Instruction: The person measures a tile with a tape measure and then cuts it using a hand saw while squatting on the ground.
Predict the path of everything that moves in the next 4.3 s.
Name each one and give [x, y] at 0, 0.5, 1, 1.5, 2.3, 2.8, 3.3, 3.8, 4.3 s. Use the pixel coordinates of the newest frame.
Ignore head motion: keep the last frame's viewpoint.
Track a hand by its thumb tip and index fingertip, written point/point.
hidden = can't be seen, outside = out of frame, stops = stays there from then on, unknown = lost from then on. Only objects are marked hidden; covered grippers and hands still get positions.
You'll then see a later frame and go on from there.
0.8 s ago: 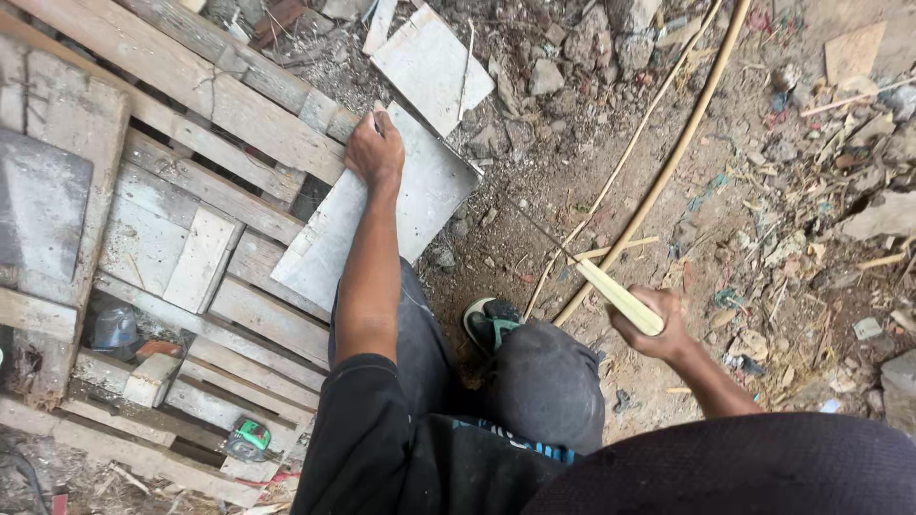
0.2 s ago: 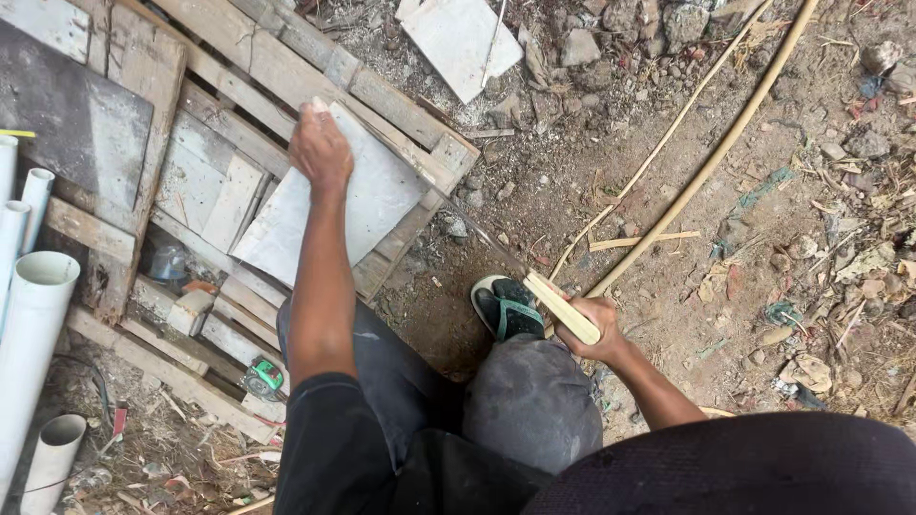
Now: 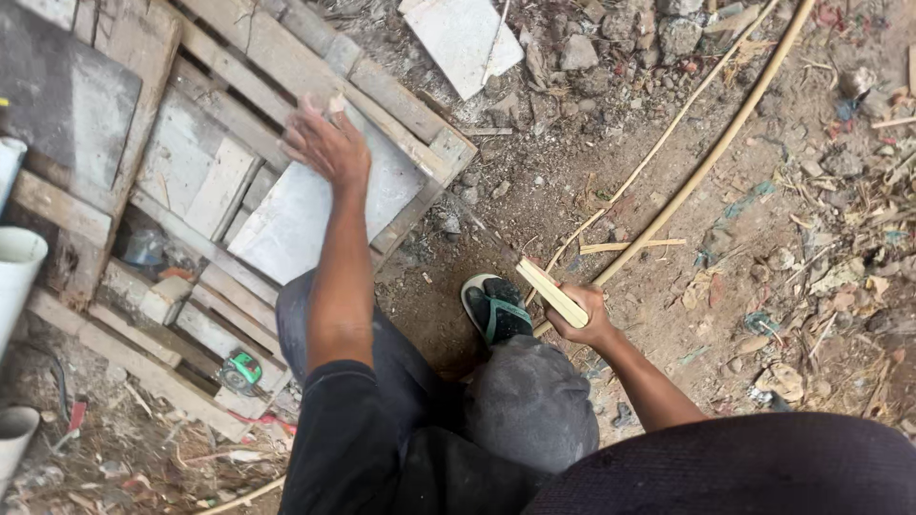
hand saw with cream handle: [507, 249] [490, 227] [493, 231] [488, 222] [491, 222] [472, 219] [501, 250] [539, 283] [468, 150]
left hand: [343, 111]/[312, 101] [369, 132]/[331, 126] [373, 137]/[334, 128] [372, 133]/[336, 123] [371, 136]/[335, 126] [374, 145]/[338, 133] [373, 152]/[335, 142] [371, 138]/[328, 130] [275, 284]/[238, 303]
right hand: [545, 308]/[549, 308] [529, 289]/[534, 293] [531, 289]/[536, 292] [525, 277]/[529, 281] [521, 280]/[527, 281] [516, 270]/[522, 269] [530, 312]/[531, 307] [599, 366]/[599, 361] [452, 227]/[450, 188]

